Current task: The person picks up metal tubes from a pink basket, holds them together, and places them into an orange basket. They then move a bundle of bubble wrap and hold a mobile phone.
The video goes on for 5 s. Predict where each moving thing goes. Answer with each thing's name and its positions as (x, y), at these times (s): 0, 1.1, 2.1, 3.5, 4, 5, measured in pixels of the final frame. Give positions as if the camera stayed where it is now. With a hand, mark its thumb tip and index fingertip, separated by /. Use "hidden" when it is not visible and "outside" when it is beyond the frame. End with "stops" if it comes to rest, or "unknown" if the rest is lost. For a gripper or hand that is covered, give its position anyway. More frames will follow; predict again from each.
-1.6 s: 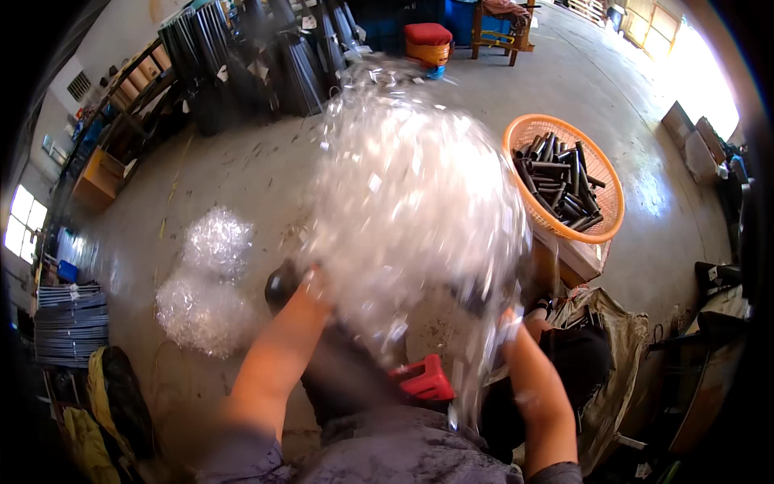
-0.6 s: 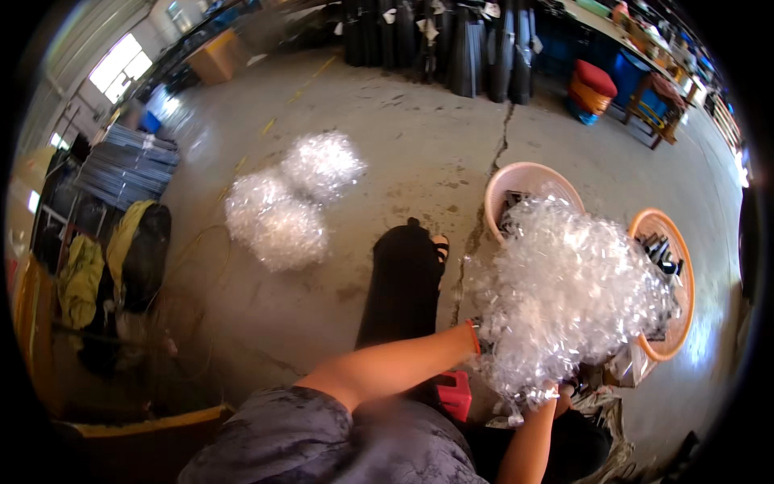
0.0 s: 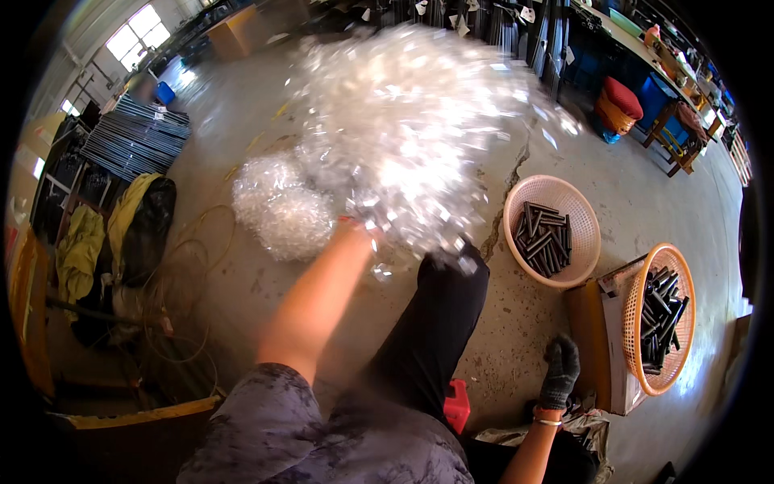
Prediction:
bundle of clear plastic wrap: (411, 131) (284, 156) stops
grey knit glove with orange cuff: hidden hidden hidden (542, 386) (542, 413) (538, 384)
left hand: (416, 179)/(426, 163) (281, 219)/(275, 225) (576, 304)/(581, 251) (543, 306)/(550, 317) (562, 362)/(560, 366) (595, 284)/(596, 289)
right hand: (554, 349)/(560, 338) (522, 376)/(521, 372) (575, 352)/(550, 331) (554, 360)/(561, 338) (569, 394)/(575, 369) outside/(549, 478)

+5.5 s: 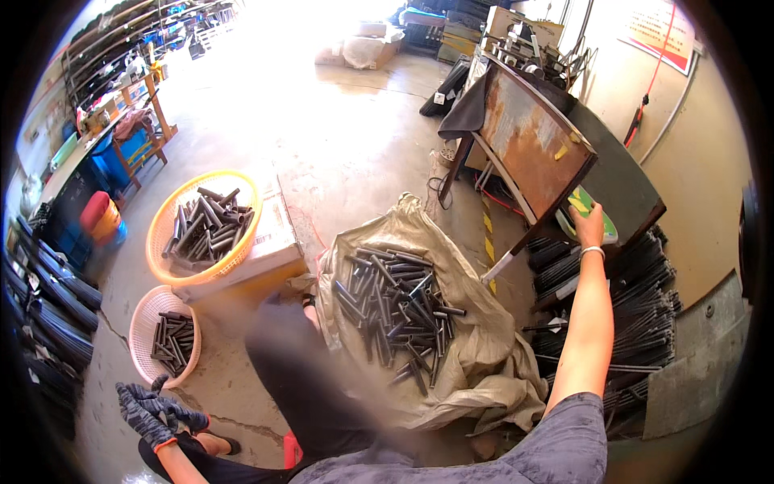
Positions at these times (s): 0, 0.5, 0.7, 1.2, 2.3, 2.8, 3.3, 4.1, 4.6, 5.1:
mobile phone: hidden hidden (581, 210) (405, 276) (275, 241) stops
grey knit glove with orange cuff: (175, 409) (165, 424) (174, 406) (175, 406) (203, 428) (205, 413) (165, 404) (202, 439) (204, 444) (176, 455)
left hand: (118, 385)/(134, 395) (123, 395)/(139, 410) (127, 394)/(140, 405) (149, 391)/(163, 404) (170, 415)/(180, 420) (170, 407)/(176, 400) (124, 403)/(138, 384) (188, 428)/(188, 414) (175, 425)/(182, 418) (154, 445)/(150, 434)
right hand: (572, 209)/(592, 205) (570, 208)/(582, 200) (588, 213)/(604, 206) (413, 294)/(433, 272) (323, 287)/(337, 269) (323, 313)/(328, 304) (208, 389)/(200, 347) (210, 449)/(198, 431) (220, 411)/(212, 401) (242, 388)/(235, 377)

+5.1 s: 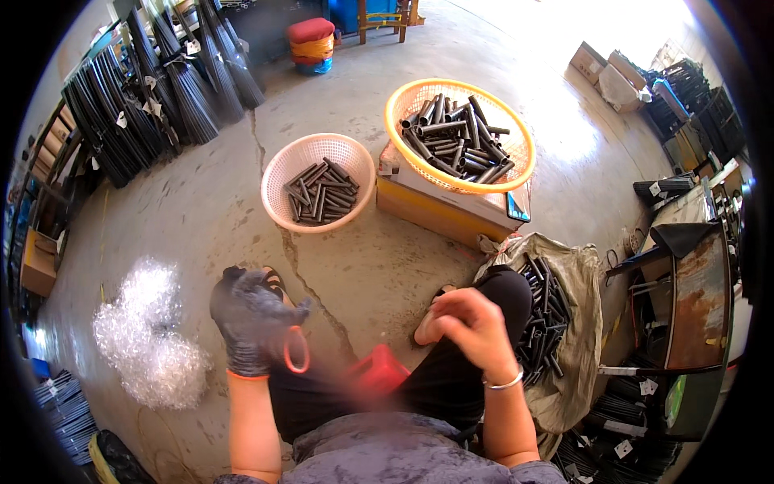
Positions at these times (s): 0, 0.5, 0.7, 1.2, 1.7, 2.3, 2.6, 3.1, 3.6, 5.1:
orange basket of metal tubes: (460, 136) (460, 136) (460, 136) (451, 141) (444, 138) (450, 145) stops
grey knit glove with orange cuff: (282, 327) (242, 314) (281, 272) (362, 182) (388, 187) (376, 194) (382, 194) (385, 197) (380, 198) (375, 196)
left hand: (263, 300)/(265, 282) (194, 280)/(206, 251) (257, 228)/(273, 210) (369, 134)/(374, 136) (397, 140)/(401, 139) (383, 149)/(385, 148) (389, 152)/(391, 150) (395, 157)/(393, 151) (390, 153)/(391, 151) (386, 152)/(387, 148)
right hand: (441, 321)/(441, 306) (527, 259)/(531, 256) (526, 233)/(526, 233) (494, 190)/(495, 192) (530, 203)/(530, 204) (510, 224)/(532, 205) (512, 225)/(531, 202) (507, 216)/(522, 199) (510, 215)/(533, 195) (504, 214)/(517, 197)

